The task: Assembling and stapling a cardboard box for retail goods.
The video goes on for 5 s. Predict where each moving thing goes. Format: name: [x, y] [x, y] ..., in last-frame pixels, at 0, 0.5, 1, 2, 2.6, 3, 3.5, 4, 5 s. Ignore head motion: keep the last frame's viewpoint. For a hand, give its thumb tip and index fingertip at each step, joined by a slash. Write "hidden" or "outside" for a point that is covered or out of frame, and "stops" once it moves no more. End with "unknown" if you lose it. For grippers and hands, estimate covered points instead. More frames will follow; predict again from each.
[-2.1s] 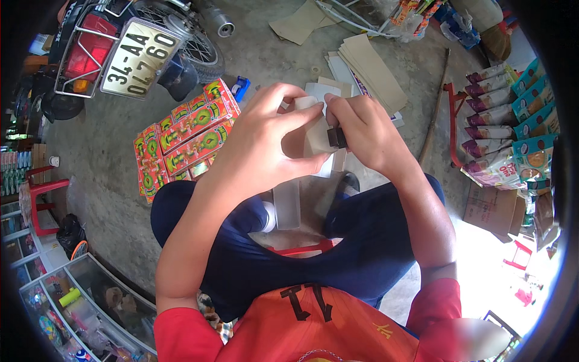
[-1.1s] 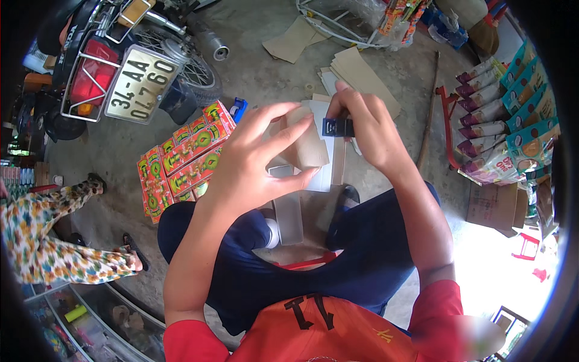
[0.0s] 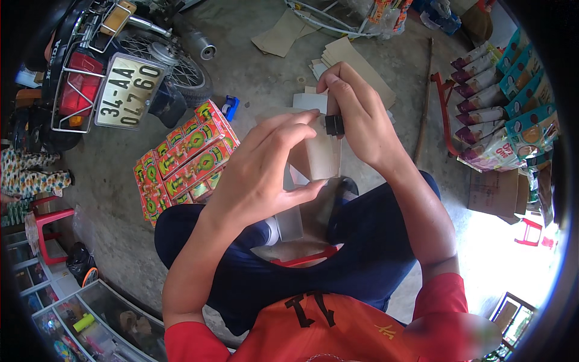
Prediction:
plain brown cardboard box tray: [313, 150] [314, 156] [316, 153] [319, 159] [319, 160] [320, 160] [315, 162] [308, 160] [309, 153]
left hand: [317, 178]/[312, 129] [315, 182]/[315, 133] [324, 178]/[323, 116] [322, 186]/[325, 135] [319, 184]/[324, 136] [318, 184]/[324, 137] [317, 183]/[320, 139] [317, 185]/[313, 131] [316, 181]/[311, 118]
right hand: [335, 80]/[324, 93] [333, 86]/[326, 93] [342, 78]/[331, 89] [337, 84]/[329, 97] [334, 83]/[328, 99] [333, 83]/[328, 98] [334, 81]/[334, 101] [337, 80]/[334, 98] [334, 78]/[326, 101]

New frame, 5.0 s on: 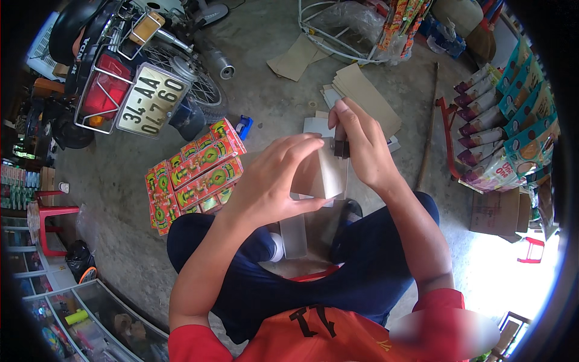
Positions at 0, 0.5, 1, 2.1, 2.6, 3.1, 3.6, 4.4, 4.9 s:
plain brown cardboard box tray: [318, 172] [296, 144] [297, 170] [308, 141] [306, 146] [273, 139] [238, 138] [229, 121] [248, 129]
blue stapler: [341, 145] [352, 129] [338, 148] [339, 135] [350, 143] [342, 150] hidden hidden hidden
red printed box lid: [293, 235] [293, 235] [293, 235] [293, 235] [293, 235] [293, 235] [293, 235] [293, 235] [288, 210]
left hand: [323, 198]/[323, 141] [306, 165]/[277, 101] [286, 137]/[259, 96] [296, 133]/[311, 125] [274, 122]/[313, 138] [271, 124]/[283, 122] [230, 103]/[231, 96] [232, 104]/[233, 101] [247, 108]/[239, 110]
right hand: [343, 106]/[336, 126] [365, 85]/[326, 111] [305, 173]/[302, 120] [306, 126]/[314, 118] [322, 113]/[321, 109] [318, 126]/[316, 121] [301, 183]/[306, 180] [295, 211]/[304, 209] [287, 182]/[295, 177]

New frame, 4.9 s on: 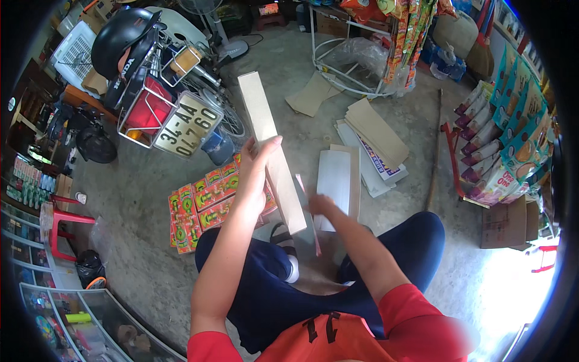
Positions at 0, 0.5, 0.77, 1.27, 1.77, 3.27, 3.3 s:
plain brown cardboard box tray: [273, 156] [294, 163] [298, 172] [302, 178] [300, 172] [304, 190] [303, 190]
blue stapler: hidden [375, 136] [370, 165] [354, 170] [359, 179] hidden hidden
red printed box lid: [306, 222] [309, 139] [307, 144] [302, 144] [305, 145] [292, 155] [293, 155]
left hand: [274, 138]/[265, 140] [296, 149]/[284, 143] [300, 153]/[308, 155] [304, 156]/[313, 158] [297, 146]/[307, 150] [286, 150]/[301, 144] [285, 150]/[302, 145]
right hand: [303, 210]/[310, 206] [354, 135]/[361, 131] [346, 135]/[348, 135] [326, 164]/[337, 133] [336, 151]/[339, 129] [317, 171]/[325, 141] [317, 171]/[325, 141]

